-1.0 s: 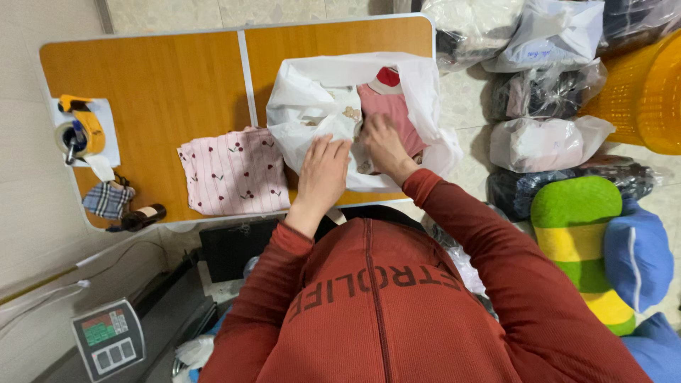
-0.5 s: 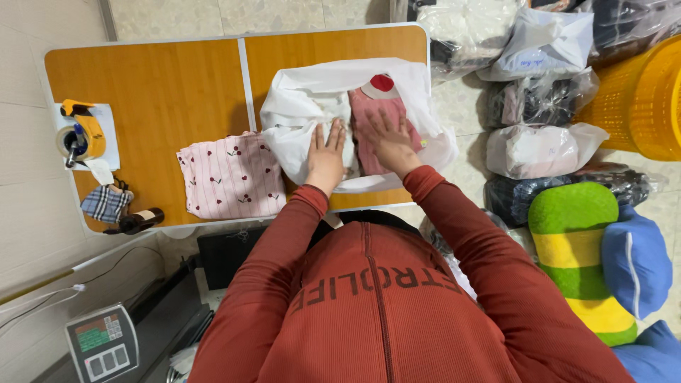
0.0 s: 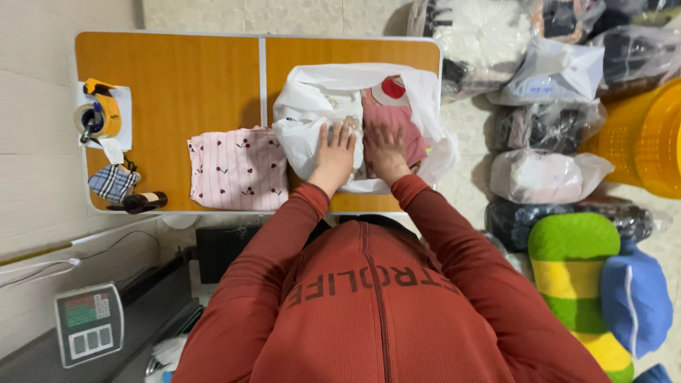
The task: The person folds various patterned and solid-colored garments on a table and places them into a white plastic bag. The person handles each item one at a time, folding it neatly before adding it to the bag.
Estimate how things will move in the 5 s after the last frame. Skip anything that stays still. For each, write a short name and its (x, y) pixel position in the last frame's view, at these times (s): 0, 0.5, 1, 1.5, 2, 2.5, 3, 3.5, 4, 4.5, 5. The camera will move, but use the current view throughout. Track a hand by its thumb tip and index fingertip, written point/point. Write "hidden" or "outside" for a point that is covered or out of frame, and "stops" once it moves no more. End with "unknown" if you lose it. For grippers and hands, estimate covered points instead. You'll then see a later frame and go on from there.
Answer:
pink cherry-print garment: (237, 169) (237, 169) (237, 169) (237, 169) (237, 169) (237, 169) (237, 169) (231, 164) (235, 169) (233, 171) (198, 174)
left hand: (351, 168)/(353, 134) (342, 176)/(333, 138) (308, 198)/(280, 169) (240, 206)/(230, 184) (217, 198)/(222, 175) (225, 198)/(224, 168) (245, 209)/(243, 174) (217, 180)/(214, 166) (232, 206)/(236, 180) (203, 192)/(194, 203) (153, 168)/(174, 156)
right hand: (371, 158)/(366, 131) (345, 162)/(350, 121) (300, 210)/(283, 189) (272, 200)/(268, 184) (265, 199)/(280, 182) (271, 192)/(281, 195) (268, 192)/(276, 188) (243, 173)/(246, 176) (256, 173)/(257, 177) (233, 169)/(232, 168) (148, 182)/(154, 182)

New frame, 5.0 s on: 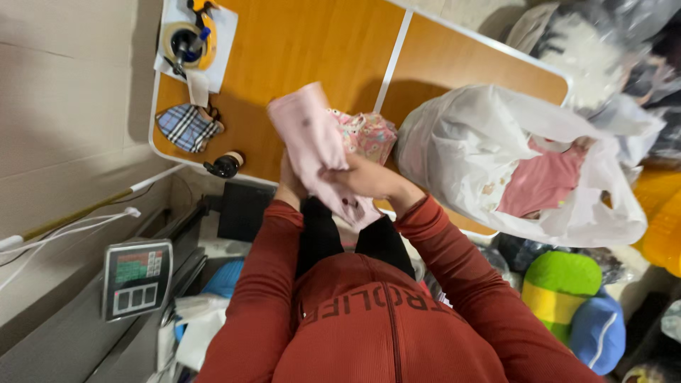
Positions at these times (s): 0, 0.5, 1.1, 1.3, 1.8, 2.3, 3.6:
pink cherry-print garment: (317, 152) (350, 124) (434, 171) (435, 175) (463, 196) (530, 168) (500, 161)
left hand: (286, 138)/(303, 127) (355, 113)/(363, 90) (454, 200)/(506, 130) (465, 219)/(519, 139) (474, 191)/(496, 178) (577, 151)/(585, 146) (571, 131)/(572, 123)
right hand: (327, 177)/(322, 172) (385, 135)/(425, 85) (444, 172)/(456, 166) (472, 184)/(474, 175) (513, 199)/(506, 191) (599, 216)/(600, 210) (549, 188)/(557, 180)

